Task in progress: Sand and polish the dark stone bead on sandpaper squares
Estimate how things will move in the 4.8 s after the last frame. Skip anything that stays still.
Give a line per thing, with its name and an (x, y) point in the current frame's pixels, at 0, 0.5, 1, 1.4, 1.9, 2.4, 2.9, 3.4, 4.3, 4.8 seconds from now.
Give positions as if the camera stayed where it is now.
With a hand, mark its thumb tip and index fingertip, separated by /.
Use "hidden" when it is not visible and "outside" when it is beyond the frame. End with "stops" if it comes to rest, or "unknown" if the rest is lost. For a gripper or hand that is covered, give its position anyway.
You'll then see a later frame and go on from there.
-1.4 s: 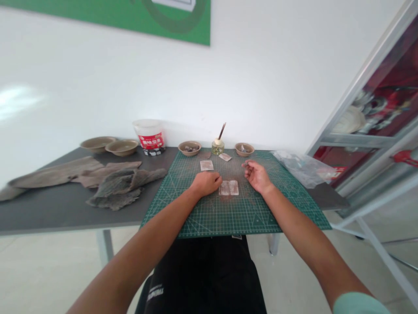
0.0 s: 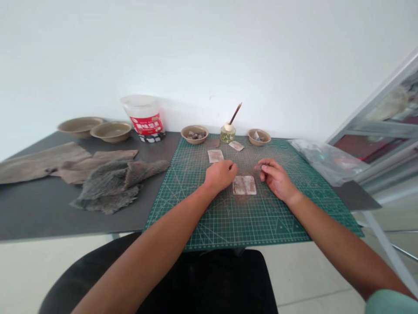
dark stone bead: (257, 168) (250, 177) (236, 180) (238, 178) (239, 182) (235, 187) (238, 184) (242, 175) (237, 187) (242, 181)
left hand: (234, 165)/(231, 172) (234, 166)/(233, 171) (234, 185)/(235, 180) (233, 192)/(237, 181) (233, 192)/(235, 182) (233, 194)/(233, 185) stops
right hand: (263, 167)/(261, 164) (253, 181)/(251, 179) (240, 184)/(238, 183) (245, 183)/(237, 179) (245, 186)/(240, 187) (241, 190)/(239, 191) (241, 184)/(238, 187) (243, 183)/(243, 186) stops

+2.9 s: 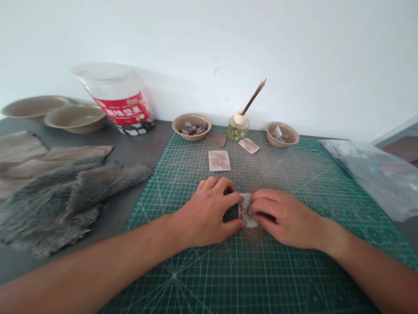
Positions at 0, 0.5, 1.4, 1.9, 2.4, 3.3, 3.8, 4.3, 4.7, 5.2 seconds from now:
dark stone bead: (250, 210) (256, 196) (248, 214) (256, 205) (253, 194) (258, 206) (255, 193) (249, 206) (255, 193) (251, 202)
right hand: (254, 211)/(250, 215) (257, 209)/(257, 214) (255, 212)/(253, 217) (258, 211)/(256, 216) (258, 209)/(257, 214) (259, 214)/(260, 221) (258, 206)/(256, 212) stops

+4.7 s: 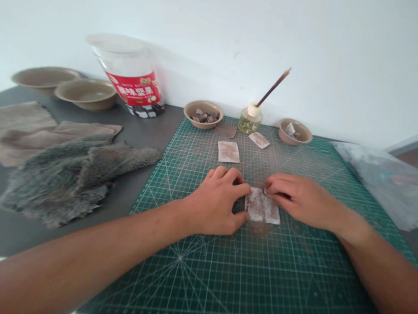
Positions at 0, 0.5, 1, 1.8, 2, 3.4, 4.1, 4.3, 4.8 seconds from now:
dark stone bead: (265, 190) (260, 199) (262, 212) (255, 211) (256, 214) (262, 200) (262, 213) (265, 194) (257, 205)
right hand: (267, 205)/(266, 212) (268, 206)/(266, 211) (267, 212)/(266, 220) (264, 217)/(262, 225) (263, 219)/(260, 227) (264, 211)/(260, 214) (267, 210)/(263, 215) (268, 208)/(264, 212) (269, 208)/(266, 212)

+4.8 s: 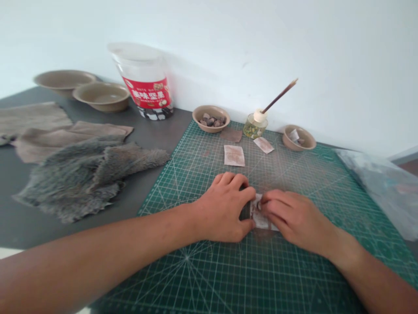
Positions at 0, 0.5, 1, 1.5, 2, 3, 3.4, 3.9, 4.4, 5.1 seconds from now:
dark stone bead: (260, 207) (268, 218) (268, 190) (260, 214) (271, 214) (263, 221) (260, 201) (269, 221) (270, 200) (262, 222)
right hand: (271, 210)/(268, 214) (271, 215)/(272, 222) (272, 206)/(269, 211) (273, 212)/(269, 216) (272, 216)/(272, 222) (272, 216)/(270, 221) (270, 208)/(270, 212) (271, 216)/(273, 223) (270, 212)/(271, 219) (269, 216)/(269, 222)

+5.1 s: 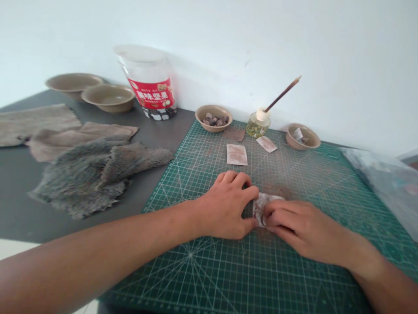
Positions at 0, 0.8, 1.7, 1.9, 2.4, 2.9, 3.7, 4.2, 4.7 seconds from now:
dark stone bead: (265, 219) (267, 207) (293, 175) (291, 175) (292, 182) (291, 183) (295, 187) (295, 190) (297, 187)
left hand: (255, 221)/(253, 202) (254, 221)/(255, 200) (284, 185)/(286, 177) (284, 184)/(283, 176) (284, 189)/(287, 180) (284, 188)/(288, 180) (307, 199)/(298, 188) (296, 181)/(299, 188) (293, 195)/(298, 182)
right hand: (272, 213)/(271, 219) (274, 208)/(271, 212) (306, 180)/(301, 171) (300, 185)/(297, 169) (305, 189)/(297, 169) (305, 184)/(288, 176) (305, 192)/(284, 180) (306, 191)/(286, 184) (306, 185)/(291, 183)

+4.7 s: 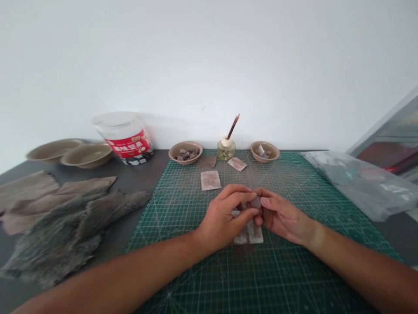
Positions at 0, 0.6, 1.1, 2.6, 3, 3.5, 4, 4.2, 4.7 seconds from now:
left hand: (255, 210)/(256, 198) (253, 209)/(255, 203) (254, 207)/(252, 197) (256, 212)/(257, 203) (256, 210)/(256, 199) (260, 215)/(262, 210) (258, 211)/(258, 206) (255, 207)/(254, 200) (253, 210)/(261, 198)
right hand: (260, 199)/(251, 200) (258, 198)/(250, 200) (261, 199)/(250, 200) (256, 197)/(256, 215) (255, 206)/(251, 216) (257, 205)/(246, 214) (261, 204)/(250, 212) (263, 202)/(252, 209) (263, 198)/(256, 195)

